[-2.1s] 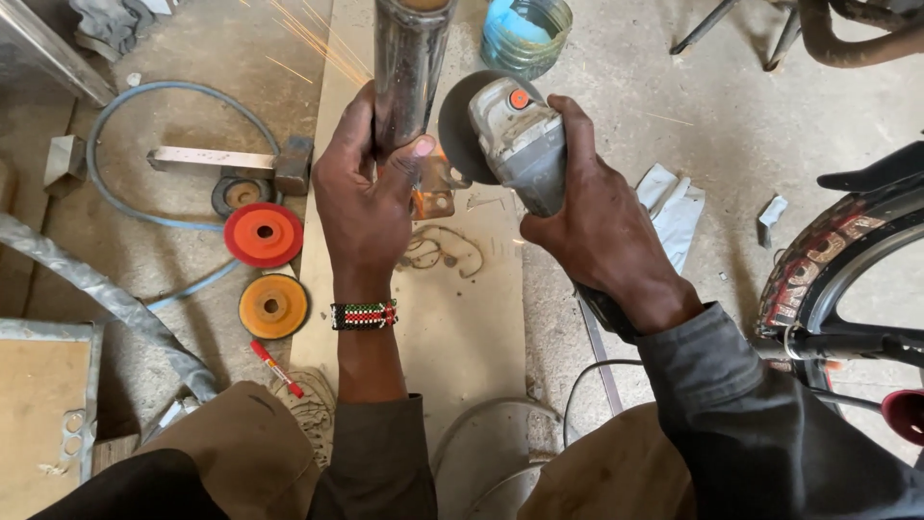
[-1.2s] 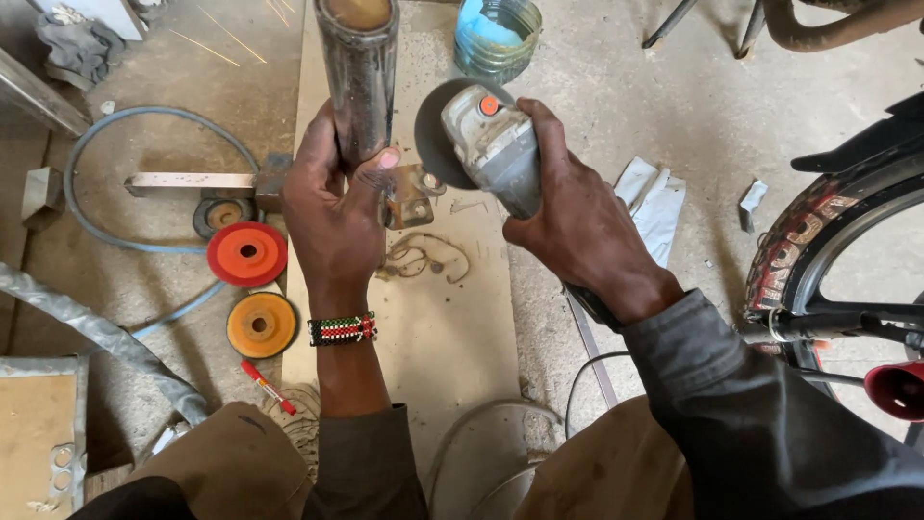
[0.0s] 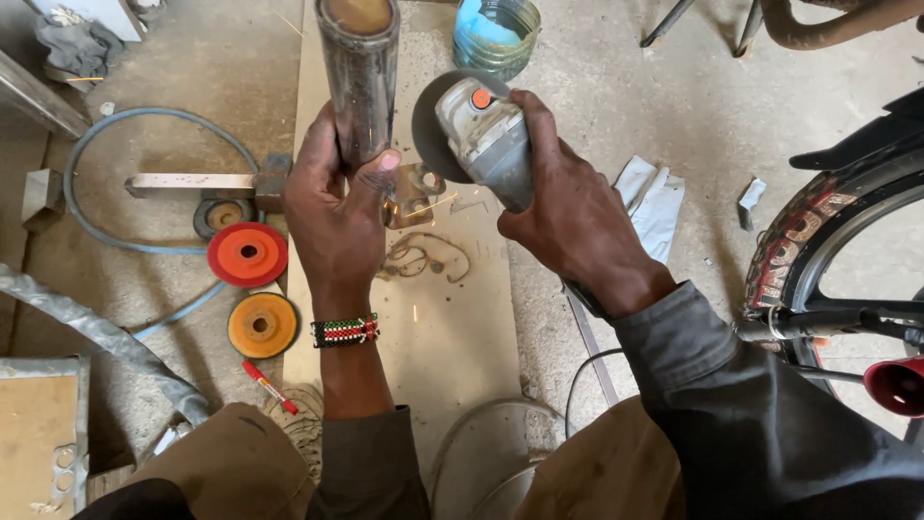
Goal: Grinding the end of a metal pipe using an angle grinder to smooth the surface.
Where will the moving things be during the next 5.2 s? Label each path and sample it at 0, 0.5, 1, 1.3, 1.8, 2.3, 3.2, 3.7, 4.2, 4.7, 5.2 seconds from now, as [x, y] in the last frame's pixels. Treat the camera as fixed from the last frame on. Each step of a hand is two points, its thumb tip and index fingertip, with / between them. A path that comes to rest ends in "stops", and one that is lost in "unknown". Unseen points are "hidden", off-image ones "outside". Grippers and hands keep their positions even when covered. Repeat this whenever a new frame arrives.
gray angle grinder: [494, 149] [516, 130] [476, 150] [468, 146] [481, 131] [471, 144] [474, 134] [459, 145] [490, 140] [485, 138] [461, 157]
left hand: [394, 149]/[373, 110] [390, 148]/[356, 103] [394, 139]/[357, 99] [397, 140]/[346, 89] [398, 139]/[356, 94] [397, 135]/[348, 88] [399, 135]/[368, 112] [393, 137]/[359, 104] [385, 131]/[354, 88] [385, 137]/[368, 112] [393, 133]/[373, 100]
right hand: [511, 225]/[517, 91] [519, 210]/[553, 70] [487, 226]/[505, 97] [478, 218]/[504, 84] [486, 205]/[516, 73] [483, 220]/[502, 91] [477, 212]/[505, 77] [470, 225]/[486, 95] [496, 215]/[517, 80] [499, 210]/[512, 84] [469, 238]/[484, 103]

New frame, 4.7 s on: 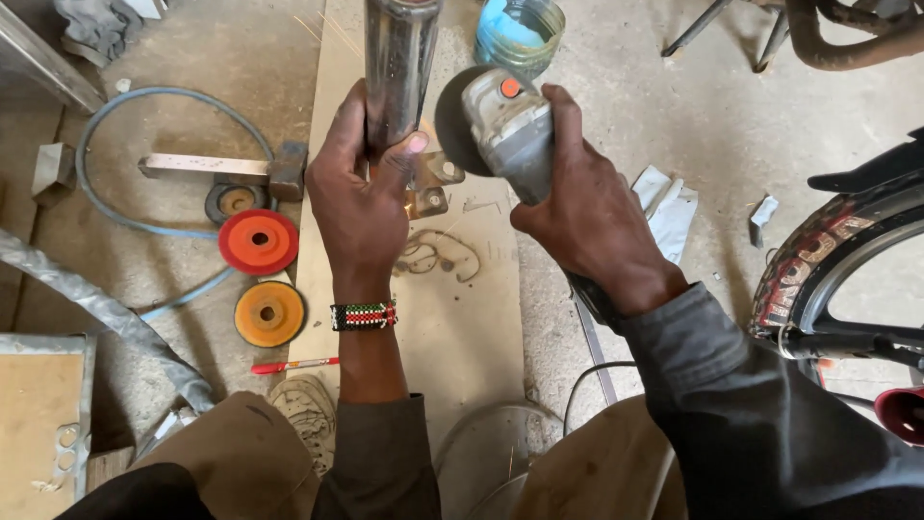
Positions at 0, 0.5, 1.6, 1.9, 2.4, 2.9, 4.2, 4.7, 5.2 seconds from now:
steel pipe with welded brackets: [397, 78] [408, 77] [389, 75] [391, 76] [406, 78] [395, 88] [389, 87] [357, 77] [341, 87]
gray angle grinder: [517, 142] [491, 159] [494, 134] [492, 144] [496, 154] [489, 139] [517, 133] [466, 210] [473, 193]
left hand: [421, 135]/[405, 109] [431, 132]/[412, 97] [423, 130]/[394, 113] [425, 126]/[394, 97] [442, 128]/[396, 97] [431, 135]/[395, 110] [421, 145]/[389, 125] [399, 136]/[376, 128] [382, 144]/[368, 121]
right hand: [526, 215]/[547, 88] [494, 242]/[518, 106] [485, 212]/[536, 82] [488, 223]/[534, 88] [494, 235]/[541, 100] [492, 217]/[530, 85] [508, 211]/[559, 76] [465, 272]/[492, 167] [471, 256]/[505, 154]

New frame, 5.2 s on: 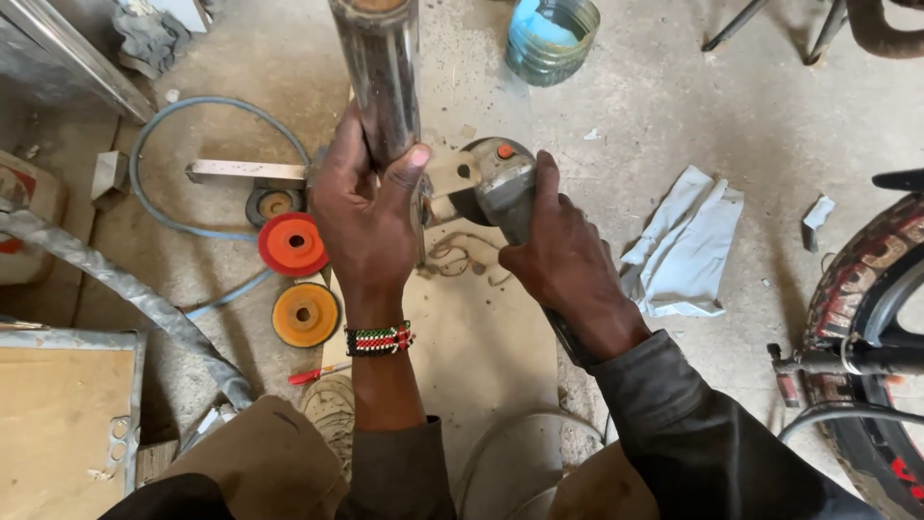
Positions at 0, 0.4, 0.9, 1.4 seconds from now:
steel pipe with welded brackets: [385, 87] [383, 98] [416, 98] [425, 97]
gray angle grinder: [511, 194] [521, 198] [512, 209] [513, 219]
left hand: [425, 142]/[410, 120] [422, 150]/[403, 158] [452, 150]/[440, 122] [464, 140]/[444, 131]
right hand: [509, 258]/[544, 153] [516, 262]/[553, 159] [513, 274]/[537, 169] [505, 284]/[539, 180]

